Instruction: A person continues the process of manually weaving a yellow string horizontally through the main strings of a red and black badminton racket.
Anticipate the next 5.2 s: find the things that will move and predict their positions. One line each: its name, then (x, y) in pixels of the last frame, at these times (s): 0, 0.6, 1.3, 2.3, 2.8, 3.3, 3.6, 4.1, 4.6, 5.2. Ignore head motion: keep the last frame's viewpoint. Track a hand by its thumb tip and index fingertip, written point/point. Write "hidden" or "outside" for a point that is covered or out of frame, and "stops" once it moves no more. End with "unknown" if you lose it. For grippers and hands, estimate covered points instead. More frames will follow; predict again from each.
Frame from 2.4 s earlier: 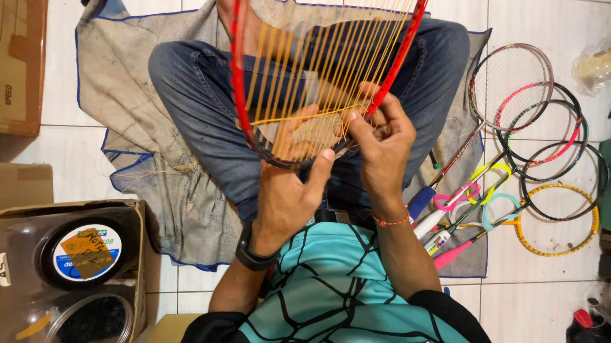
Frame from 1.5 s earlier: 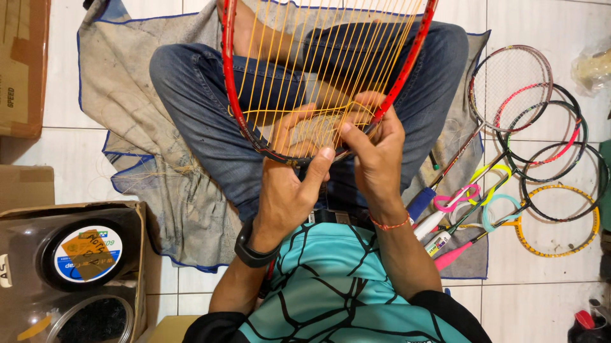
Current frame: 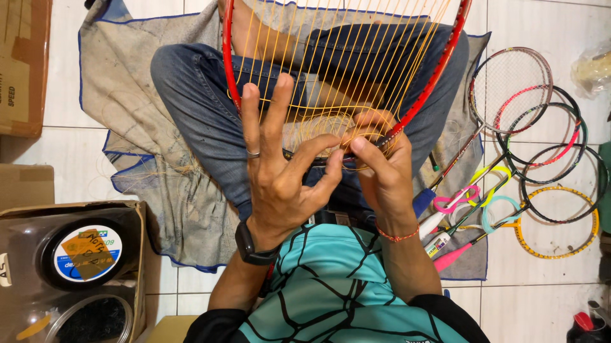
red and black badminton racket: (336, 67) (345, 64) (344, 63) (365, 67) (373, 66) (381, 68) (386, 70) (368, 70) (381, 77) (386, 73)
yellow racket string: (344, 129) (344, 125) (341, 131) (336, 131) (336, 139) (341, 135) (341, 142) (348, 136) (349, 144) (339, 155)
left hand: (339, 150)/(339, 142) (326, 151)/(337, 140) (329, 149)/(334, 152) (320, 160)/(332, 155) (323, 156)/(322, 153) (318, 162)/(327, 148) (326, 151)/(333, 149) (309, 150)/(317, 152) (325, 156)/(310, 123) (325, 159)/(328, 138)
right hand: (356, 147)/(363, 126) (344, 135)/(360, 121) (345, 151)/(355, 136) (337, 143)/(346, 139) (340, 155)/(344, 133) (337, 143)/(340, 138) (346, 155)/(345, 138) (408, 158)/(411, 147) (383, 195)/(402, 183) (349, 156)/(354, 161)

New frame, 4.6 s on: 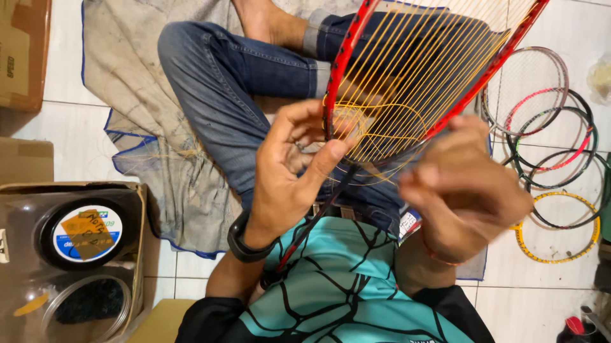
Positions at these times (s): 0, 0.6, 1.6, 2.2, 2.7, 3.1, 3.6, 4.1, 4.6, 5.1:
red and black badminton racket: (412, 69) (417, 64) (415, 63) (415, 59) (418, 59) (418, 55) (422, 56) stops
yellow racket string: (372, 138) (361, 148) (361, 143) (383, 135) (364, 126) (363, 126) (361, 141) (372, 146) (365, 142) (395, 140)
left hand: (345, 150)/(330, 113) (344, 153)/(347, 131) (348, 153)/(352, 131) (351, 152)/(331, 119) (353, 151)/(331, 108) (355, 153)/(327, 97) (354, 157)/(344, 119) (346, 158)/(337, 141) (348, 160)/(347, 143) (350, 159)/(354, 143)
right hand: (405, 194)/(428, 183) (367, 151)/(374, 156) (366, 142)/(367, 148) (397, 152)/(399, 155) (364, 132)/(357, 131) (364, 142)/(359, 139) (369, 141)/(369, 136) (372, 152)/(380, 165) (360, 145)/(370, 163) (400, 151)/(408, 155)

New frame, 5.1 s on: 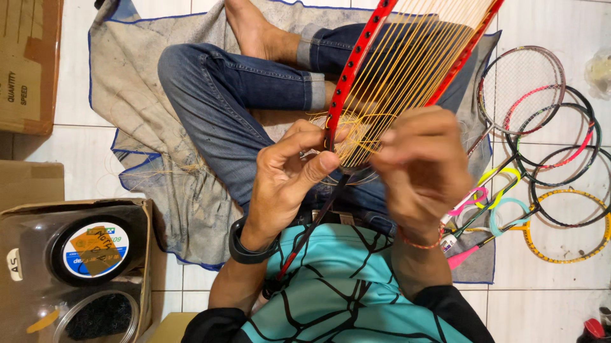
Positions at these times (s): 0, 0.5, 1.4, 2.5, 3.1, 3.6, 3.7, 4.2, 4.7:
red and black badminton racket: (399, 67) (436, 76) (434, 72) (66, 7) (194, 28) (97, 35) (175, 28) (246, 13) (250, 9)
yellow racket string: (363, 145) (370, 148) (349, 142) (339, 59) (272, 72) (313, 68) (329, 78) (347, 110) (408, 117)
left hand: (336, 164)/(340, 149) (345, 160)/(340, 125) (340, 157)/(336, 137) (117, 83)/(167, 87) (240, 118)/(268, 135) (172, 117)/(218, 123) (225, 116)/(232, 173) (263, 134)/(303, 135) (290, 140)/(319, 137)
right hand: (380, 155)/(387, 158) (404, 185)/(408, 176) (364, 133)/(359, 142) (507, 112)/(490, 116) (387, 145)/(405, 91) (397, 100)/(393, 106) (363, 135)/(382, 88) (518, 172)/(527, 136) (519, 111)/(491, 99)

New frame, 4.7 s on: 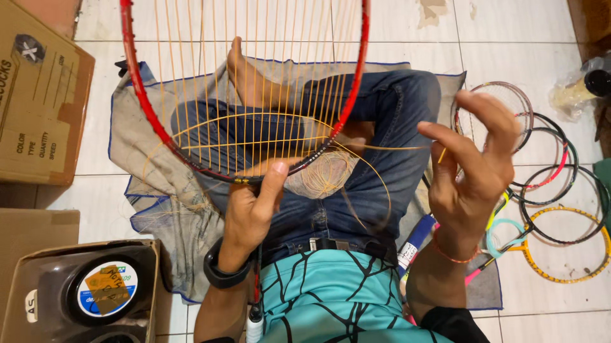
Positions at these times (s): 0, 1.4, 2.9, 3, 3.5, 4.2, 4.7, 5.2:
red and black badminton racket: (246, 81) (250, 104) (276, 112) (280, 113) (278, 114) (286, 112) (297, 112) (304, 111)
yellow racket string: (368, 148) (345, 158) (329, 188) (329, 190) (328, 183) (333, 177) (329, 180) (324, 175)
left hand: (280, 171)/(304, 169) (297, 181)/(313, 164) (307, 189)/(324, 166) (310, 189)/(329, 165) (309, 187)/(325, 164) (312, 181)/(315, 150) (309, 181)/(292, 150) (302, 177)/(265, 151)
right hand: (446, 137)/(424, 130) (348, 167)/(363, 198) (343, 179)/(341, 185) (343, 177)/(342, 183) (340, 177)/(337, 183) (343, 173)/(343, 145) (338, 174)/(340, 145) (326, 176)/(337, 148)

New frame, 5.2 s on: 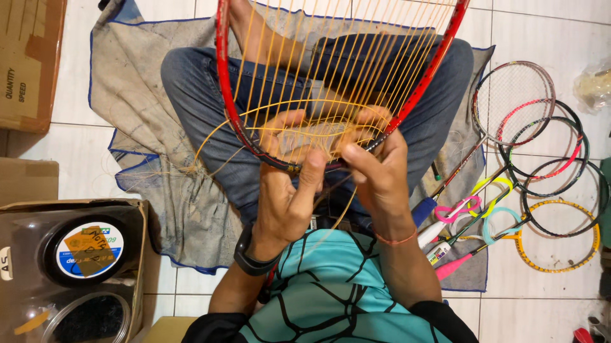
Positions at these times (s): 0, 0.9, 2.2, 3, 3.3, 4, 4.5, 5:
red and black badminton racket: (329, 71) (359, 74) (399, 74) (418, 76) (419, 75) (433, 82) (402, 78) (396, 75)
yellow racket string: (342, 152) (337, 153) (347, 150) (353, 147) (354, 147) (351, 152) (340, 146) (342, 144)
left hand: (320, 156)/(277, 118) (324, 163)/(332, 146) (329, 170)/(338, 168) (344, 165)/(349, 159) (337, 176)/(354, 176) (343, 169)/(338, 155) (307, 155)/(313, 155) (316, 160)/(316, 159)
right hand: (346, 155)/(359, 122) (344, 154)/(363, 144) (346, 155)/(356, 151) (353, 153)/(352, 148) (354, 153)/(351, 132) (355, 163)/(360, 152) (363, 186)/(366, 165) (482, 267)/(527, 253)

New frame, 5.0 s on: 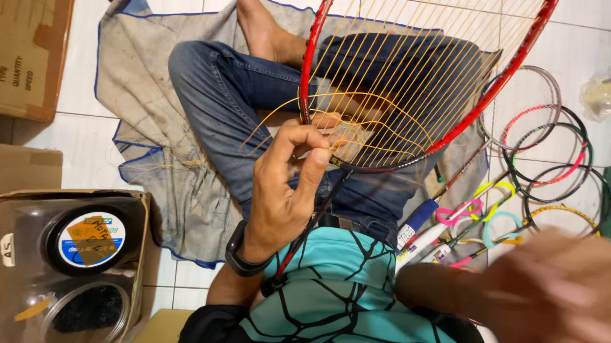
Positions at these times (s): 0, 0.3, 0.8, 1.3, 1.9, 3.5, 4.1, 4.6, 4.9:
red and black badminton racket: (409, 76) (430, 78) (435, 77) (435, 76) (441, 79) (389, 70) (220, 31) (300, 47) (169, 39)
yellow racket string: (351, 143) (342, 157) (344, 175) (342, 169) (357, 167) (348, 190) (314, 142) (371, 160) (348, 105)
left hand: (325, 158)/(324, 158) (333, 171)/(334, 166) (335, 169)/(332, 140) (337, 170)/(334, 140) (347, 180)/(326, 150) (308, 154)/(340, 179) (229, 117)/(267, 117) (290, 131)/(316, 134) (193, 121)/(236, 115)
right hand: (485, 272)/(532, 258) (348, 162)/(349, 156) (363, 176)/(364, 182) (355, 166)/(357, 166) (361, 165)/(363, 158) (417, 238)/(436, 224) (445, 130)/(454, 110) (400, 142)/(370, 165) (432, 117)/(415, 135)

